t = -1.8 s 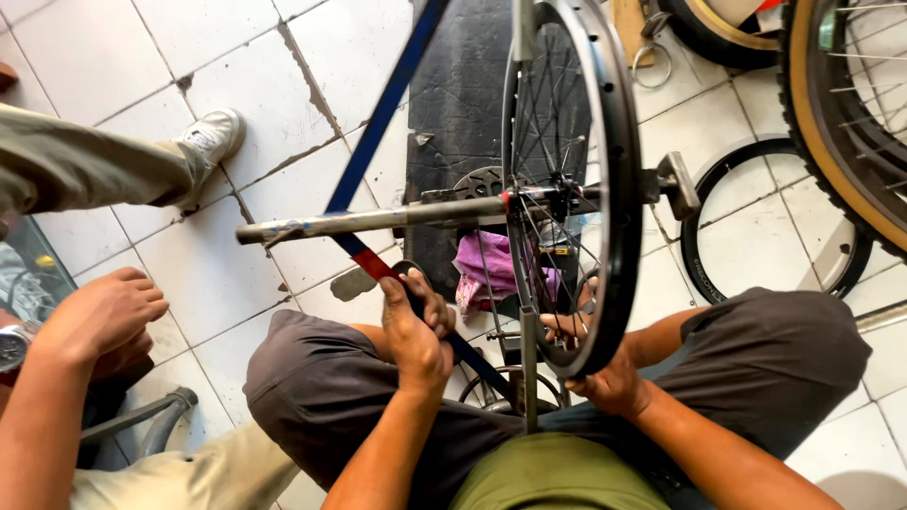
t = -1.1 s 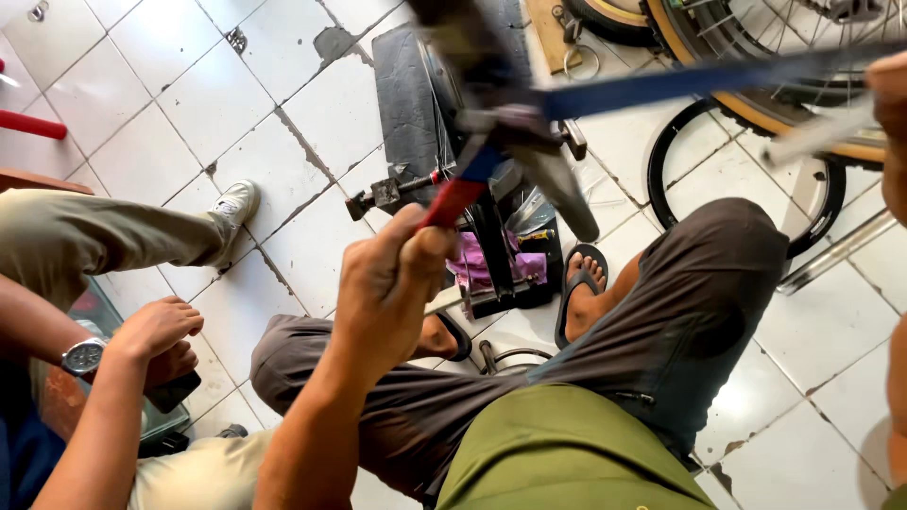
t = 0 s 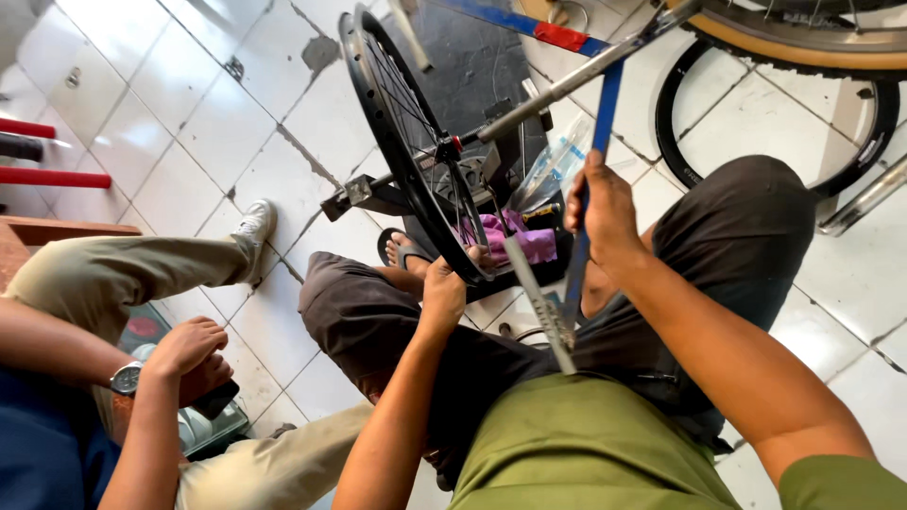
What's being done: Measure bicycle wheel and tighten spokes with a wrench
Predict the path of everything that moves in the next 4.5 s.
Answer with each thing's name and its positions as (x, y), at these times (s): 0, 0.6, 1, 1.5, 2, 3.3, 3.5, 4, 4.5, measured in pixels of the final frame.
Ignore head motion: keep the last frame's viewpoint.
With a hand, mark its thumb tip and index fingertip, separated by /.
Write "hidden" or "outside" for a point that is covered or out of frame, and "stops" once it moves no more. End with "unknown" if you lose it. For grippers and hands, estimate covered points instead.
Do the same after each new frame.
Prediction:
blue metal wheel dishing gauge: (612, 60) (563, 69) (561, 65) (575, 57) (666, 97) (589, 164) (597, 171) stops
left hand: (484, 241)/(489, 250) (489, 239)/(490, 241) (474, 235)/(486, 246) (477, 246)/(492, 247) (471, 239)/(457, 233) (474, 237)/(465, 229) (454, 242)/(457, 228) (475, 231)/(452, 214) (465, 278)/(458, 259)
right hand: (595, 152)/(576, 190) (564, 158)/(544, 194) (565, 157)/(547, 192) (593, 140)/(571, 178) (652, 150)/(627, 177) (570, 223)/(580, 240) (565, 208)/(563, 214) (529, 204)/(534, 214) (512, 206)/(513, 215)

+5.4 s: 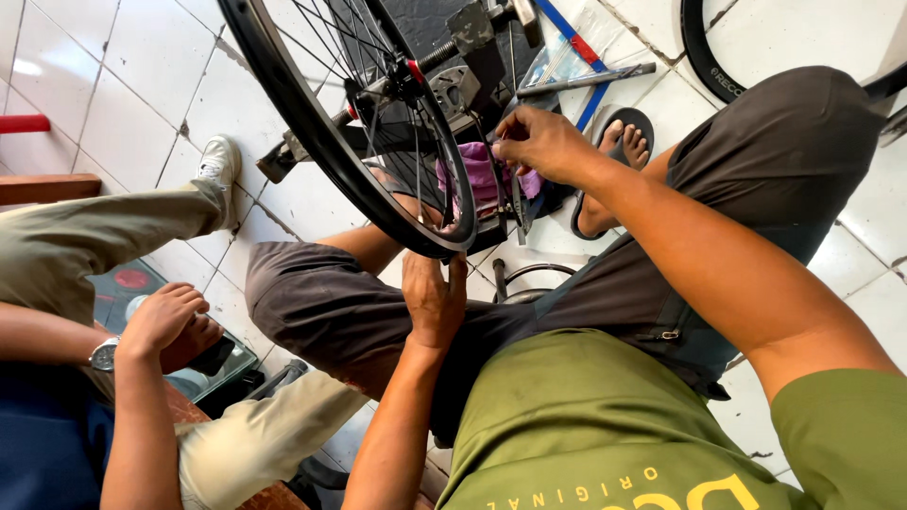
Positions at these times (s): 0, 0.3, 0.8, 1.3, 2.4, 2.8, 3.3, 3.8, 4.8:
left hand: (467, 249)/(448, 233) (462, 248)/(448, 235) (462, 247)/(451, 230) (464, 244)/(448, 222) (430, 243)/(388, 206) (381, 215)/(360, 158) (418, 261)/(423, 262) (446, 262)/(429, 253) (443, 259)/(427, 249)
right hand: (498, 149)/(498, 134) (495, 149)/(497, 133) (494, 151)/(497, 137) (494, 150)/(497, 138) (487, 159)/(490, 148) stops

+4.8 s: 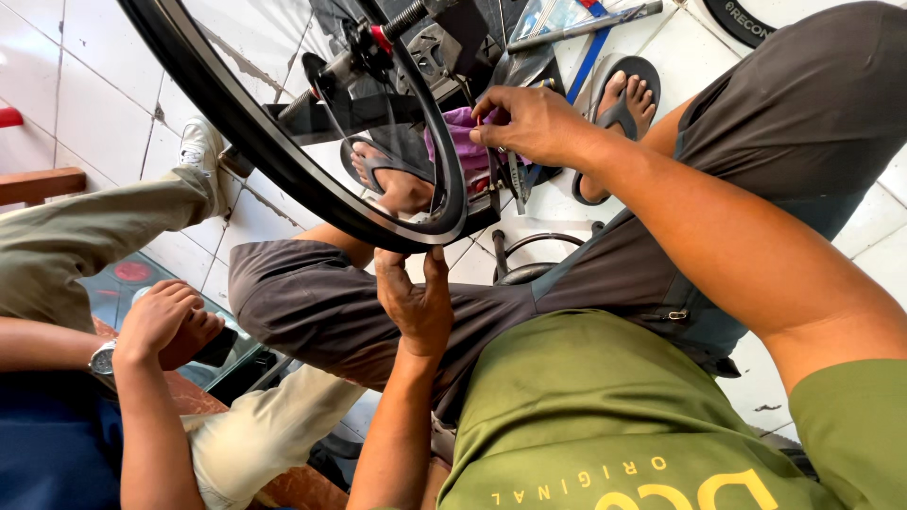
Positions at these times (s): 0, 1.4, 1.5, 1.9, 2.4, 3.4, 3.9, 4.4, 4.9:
small red spoke wrench: (478, 123) (468, 137) (466, 136) (462, 143) (449, 150) (429, 159) stops
left hand: (430, 248)/(412, 239) (424, 250)/(404, 237) (419, 250)/(402, 236) (463, 239)/(429, 214) (469, 229)/(442, 202) (453, 227)/(441, 202) (452, 225)/(443, 212) stops
right hand: (472, 133)/(476, 121) (460, 150)/(465, 133) (461, 150)/(468, 133) (457, 156)/(461, 139) (440, 163)/(448, 150) (417, 177)/(440, 163) (415, 178)/(443, 173) (424, 167)/(451, 167) (434, 164)/(434, 155)

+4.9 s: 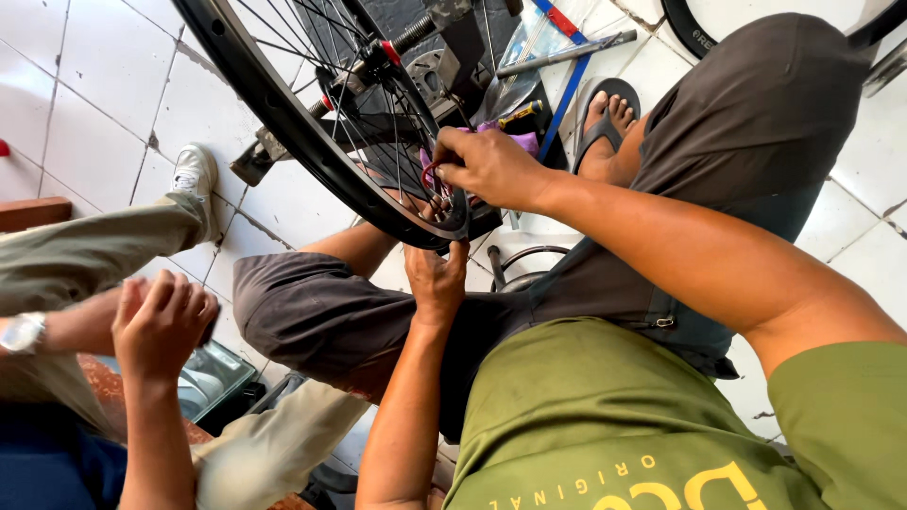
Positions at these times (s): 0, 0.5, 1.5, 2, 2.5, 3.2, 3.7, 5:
small red spoke wrench: (432, 170) (433, 169) (436, 110) (437, 151) (432, 161) (434, 159) (434, 174) (436, 178)
left hand: (459, 227)/(451, 215) (457, 227)/(453, 222) (455, 237)/(449, 211) (435, 244)/(419, 225) (384, 216)/(397, 196) (442, 221)/(436, 198) (463, 235)/(444, 212) (461, 229)/(455, 223)
right hand: (438, 169)/(439, 161) (425, 184)/(449, 190) (439, 114)/(448, 123) (439, 156)/(442, 153) (437, 160)/(440, 157) (441, 157)/(441, 156) (439, 175)/(436, 168) (444, 173)/(440, 167)

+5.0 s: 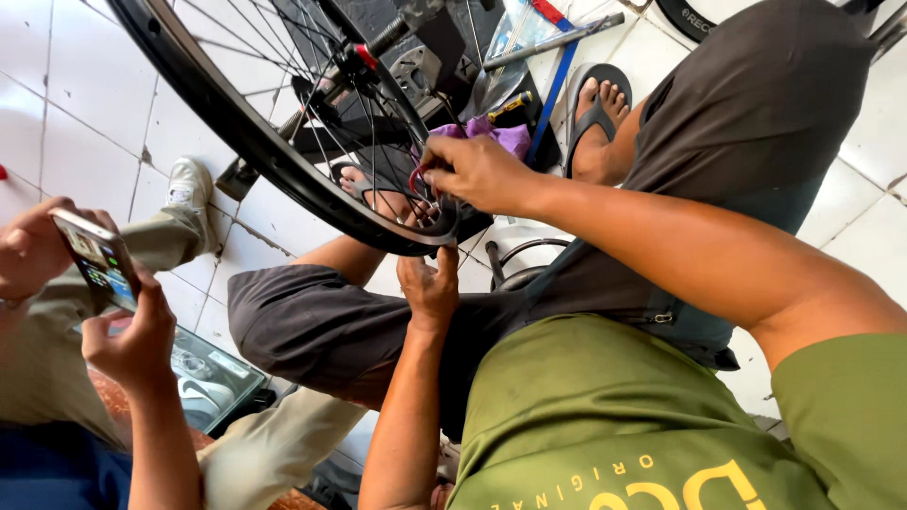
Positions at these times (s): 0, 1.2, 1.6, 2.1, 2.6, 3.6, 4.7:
small red spoke wrench: (418, 180) (400, 135) (427, 125) (419, 169) (420, 180) (409, 162) (418, 170)
left hand: (445, 231)/(439, 225) (444, 236)/(434, 218) (426, 248)/(419, 224) (449, 252)/(412, 223) (450, 236)/(431, 214) (448, 231)/(436, 218) (450, 233)/(432, 210)
right hand: (426, 175)/(421, 169) (411, 146)/(416, 146) (430, 128)/(430, 130) (427, 169)/(427, 166) (427, 185)/(418, 171) (416, 178)/(421, 174) (409, 183)/(431, 179)

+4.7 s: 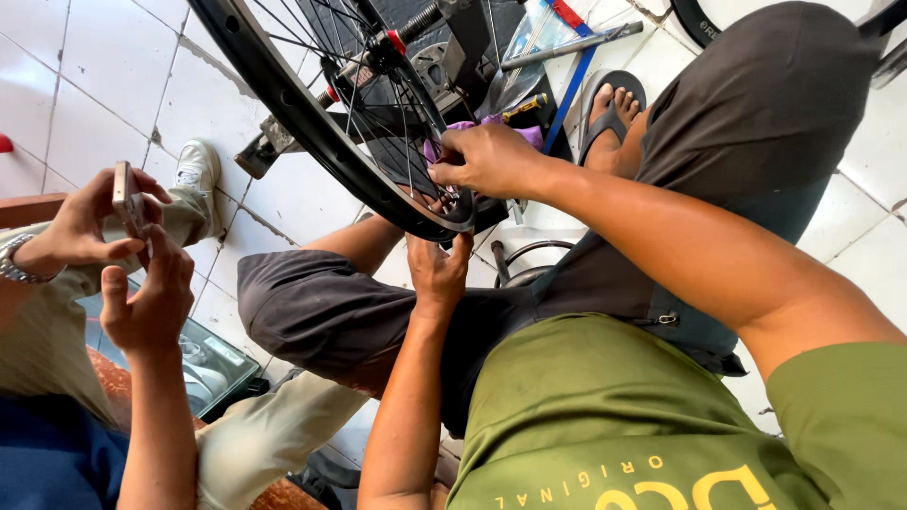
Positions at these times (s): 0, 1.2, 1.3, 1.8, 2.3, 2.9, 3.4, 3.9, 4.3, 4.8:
small red spoke wrench: (438, 160) (447, 105) (451, 115) (439, 163) (443, 172) (437, 166) stops
right hand: (429, 172)/(449, 170) (448, 109)/(454, 116) (454, 119)/(457, 122) (447, 165)/(445, 160) (446, 172)/(438, 160) (423, 179)/(448, 178) (444, 158)/(445, 156) (438, 164)/(446, 173) (430, 184)/(450, 183) (435, 176)/(455, 174)

